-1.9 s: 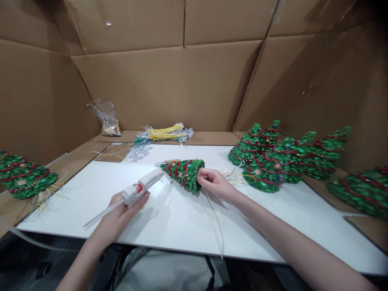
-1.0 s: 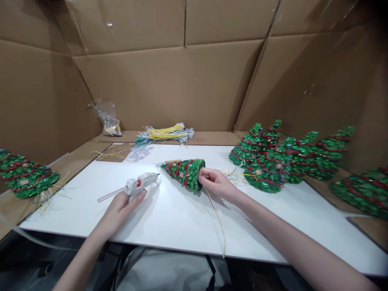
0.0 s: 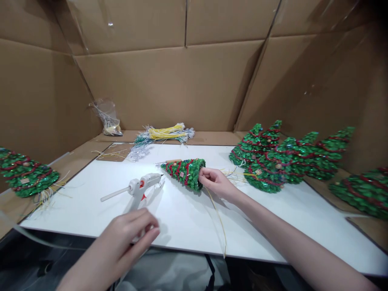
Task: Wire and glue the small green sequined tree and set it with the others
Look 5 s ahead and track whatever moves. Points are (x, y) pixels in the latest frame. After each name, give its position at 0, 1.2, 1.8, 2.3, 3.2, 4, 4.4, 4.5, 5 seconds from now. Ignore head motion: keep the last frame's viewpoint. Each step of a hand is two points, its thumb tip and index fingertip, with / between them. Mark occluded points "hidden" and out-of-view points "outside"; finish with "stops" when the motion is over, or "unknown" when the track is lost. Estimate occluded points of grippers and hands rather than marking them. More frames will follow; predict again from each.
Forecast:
left hand: (153, 232)/(156, 235) (194, 201)/(192, 177) (192, 200)/(191, 176) (192, 198)/(192, 176) (190, 197)/(191, 177) (189, 193)/(191, 175) (190, 193)/(191, 176) (190, 192)/(191, 175) (188, 188)/(191, 175)

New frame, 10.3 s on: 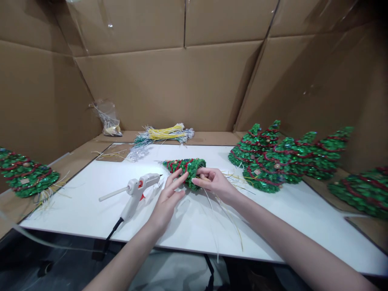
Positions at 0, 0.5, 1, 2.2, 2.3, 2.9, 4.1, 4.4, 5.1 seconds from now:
left hand: (184, 191)/(189, 174) (182, 195)/(190, 174) (184, 194)/(189, 173) (186, 195)/(190, 174) (186, 195)/(189, 174) (186, 195)/(189, 176) (189, 200)/(192, 180) (190, 201)/(193, 180) (193, 203)/(194, 178)
right hand: (192, 181)/(194, 179) (192, 182)/(194, 179) (192, 182)/(196, 179) (193, 180)/(195, 177) (193, 180)/(196, 176) (193, 180)/(202, 179) (196, 189)/(210, 181) (196, 187)/(208, 181) (197, 180)/(204, 180)

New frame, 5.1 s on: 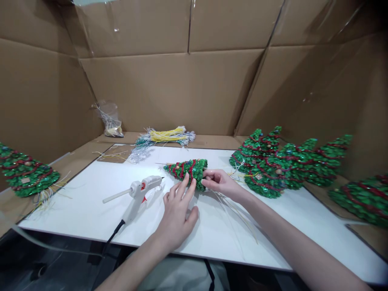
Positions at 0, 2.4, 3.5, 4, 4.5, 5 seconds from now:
small green sequined tree: (190, 172) (190, 172) (195, 163) (217, 129) (219, 129) (224, 129)
left hand: (195, 207)/(197, 181) (152, 144)/(156, 154) (180, 160)/(198, 153) (206, 126)/(223, 126) (225, 126)/(228, 129) (234, 131)/(232, 130)
right hand: (200, 183)/(206, 184) (208, 165)/(208, 165) (216, 179)/(222, 182) (221, 163)/(221, 164) (224, 162)/(223, 160) (223, 166)/(217, 165)

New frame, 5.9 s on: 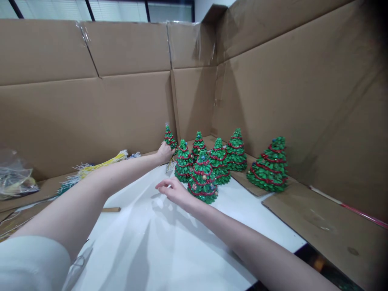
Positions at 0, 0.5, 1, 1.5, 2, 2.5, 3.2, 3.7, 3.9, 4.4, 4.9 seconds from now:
single thin wire: hidden hidden hidden hidden hidden hidden hidden hidden hidden (137, 157) (144, 150)
right hand: (159, 190)/(155, 189) (158, 190)/(154, 190) (155, 190)/(154, 193) (147, 199)/(148, 202) (127, 198)/(130, 207) (134, 170)/(134, 166) (134, 162)/(137, 158) (134, 162)/(137, 158) (132, 162)/(136, 158) (137, 158)/(142, 154) (155, 140)/(157, 135)

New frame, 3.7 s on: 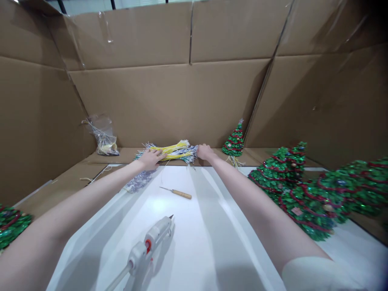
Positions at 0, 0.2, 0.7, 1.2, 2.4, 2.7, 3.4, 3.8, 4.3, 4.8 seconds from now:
single thin wire: hidden hidden (201, 150) (212, 144) (183, 146) (187, 169) (194, 178) (153, 202) (153, 198) (186, 191)
left hand: (158, 164)/(166, 156) (157, 164)/(166, 156) (156, 164)/(167, 155) (156, 165)/(166, 155) (190, 148)/(185, 153) (185, 167)/(177, 175) (194, 182)/(185, 187) (200, 194)/(192, 202) (195, 196)/(189, 203) (162, 196)/(157, 201)
right hand: (196, 153)/(198, 150) (195, 152)/(197, 150) (202, 150)/(205, 147) (232, 136)/(233, 132) (191, 143)/(193, 143) (193, 176)/(193, 175) (200, 180)/(201, 183) (202, 183)/(202, 185) (203, 186)/(202, 190) (222, 189)/(224, 195)

